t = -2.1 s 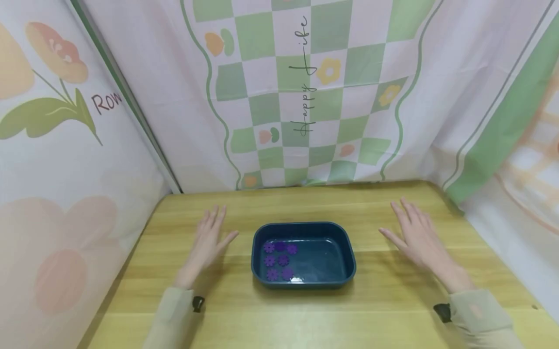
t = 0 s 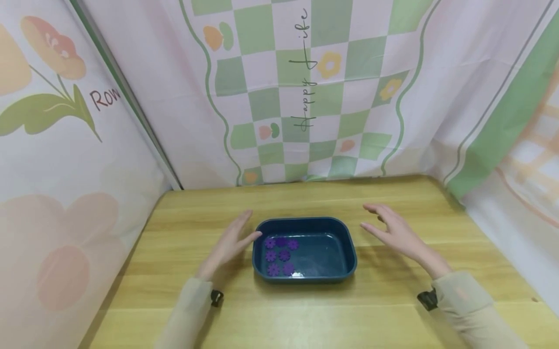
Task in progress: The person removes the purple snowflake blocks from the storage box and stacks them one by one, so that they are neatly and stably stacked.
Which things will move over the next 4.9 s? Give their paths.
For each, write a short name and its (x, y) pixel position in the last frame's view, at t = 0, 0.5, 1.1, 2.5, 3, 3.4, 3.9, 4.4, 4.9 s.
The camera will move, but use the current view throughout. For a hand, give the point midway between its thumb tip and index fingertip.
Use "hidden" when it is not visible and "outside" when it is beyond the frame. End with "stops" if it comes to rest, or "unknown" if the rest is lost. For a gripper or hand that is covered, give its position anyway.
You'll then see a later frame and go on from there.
left hand: (268, 220) (274, 224) (278, 228) (279, 229) unknown
right hand: (374, 214) (365, 215) (354, 218) (333, 224) (327, 227) (322, 226) (317, 227) (312, 229) (305, 233)

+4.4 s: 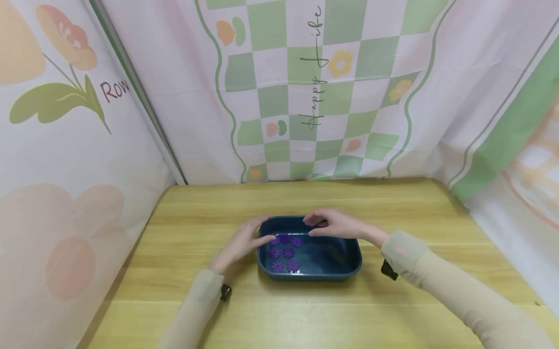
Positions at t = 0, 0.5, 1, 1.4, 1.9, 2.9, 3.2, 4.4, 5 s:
right hand: (318, 227) (311, 231) (307, 232) (304, 236) (304, 238) (306, 241) stops

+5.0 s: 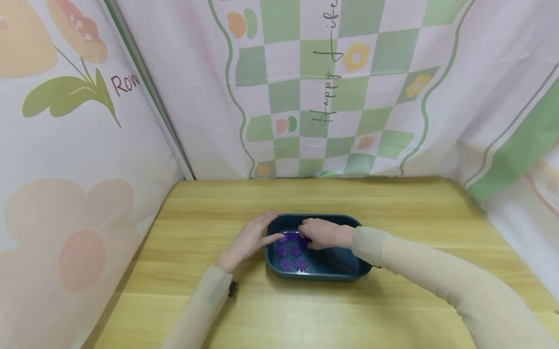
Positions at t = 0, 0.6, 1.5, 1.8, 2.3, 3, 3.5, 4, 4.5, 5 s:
purple snowflake block: (305, 242) (306, 243) (306, 243) (306, 243) (309, 239) (317, 233) (326, 229) (333, 225) (343, 221) (356, 218)
right hand: (316, 243) (318, 247) (317, 246) (318, 246) (321, 243) (329, 236) (337, 232) (345, 229) (356, 225) (369, 221)

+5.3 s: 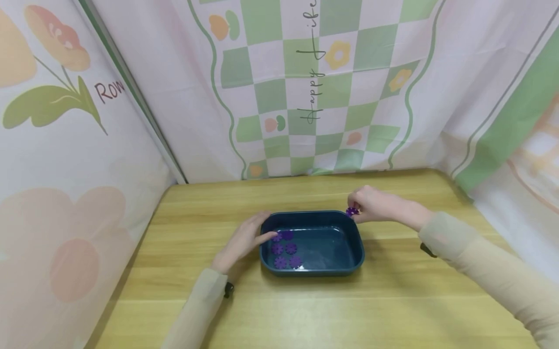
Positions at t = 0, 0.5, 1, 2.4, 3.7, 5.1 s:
purple snowflake block: (353, 211) (363, 212) (373, 216) (387, 228) (387, 235) (387, 234)
right hand: (365, 214) (377, 215) (386, 219) (397, 231) (397, 237) (397, 236)

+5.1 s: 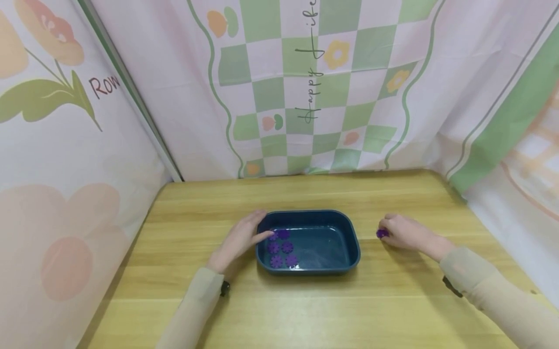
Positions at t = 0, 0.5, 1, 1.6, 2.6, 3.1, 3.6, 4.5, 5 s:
right hand: (392, 236) (392, 236) (392, 232) (388, 225) (383, 218) (379, 214) (373, 210) (363, 208) (357, 209)

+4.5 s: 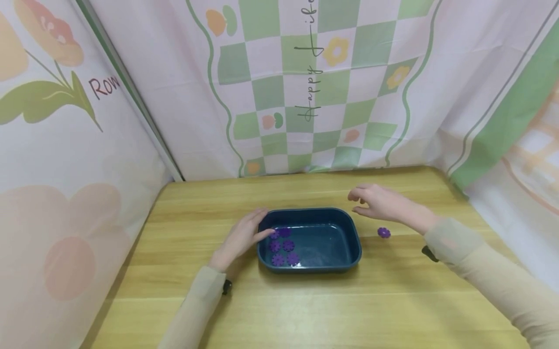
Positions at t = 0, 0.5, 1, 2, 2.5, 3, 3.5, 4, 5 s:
right hand: (363, 206) (358, 207) (348, 209) (333, 213) (325, 217) (320, 220) (317, 224) (311, 228) (302, 233)

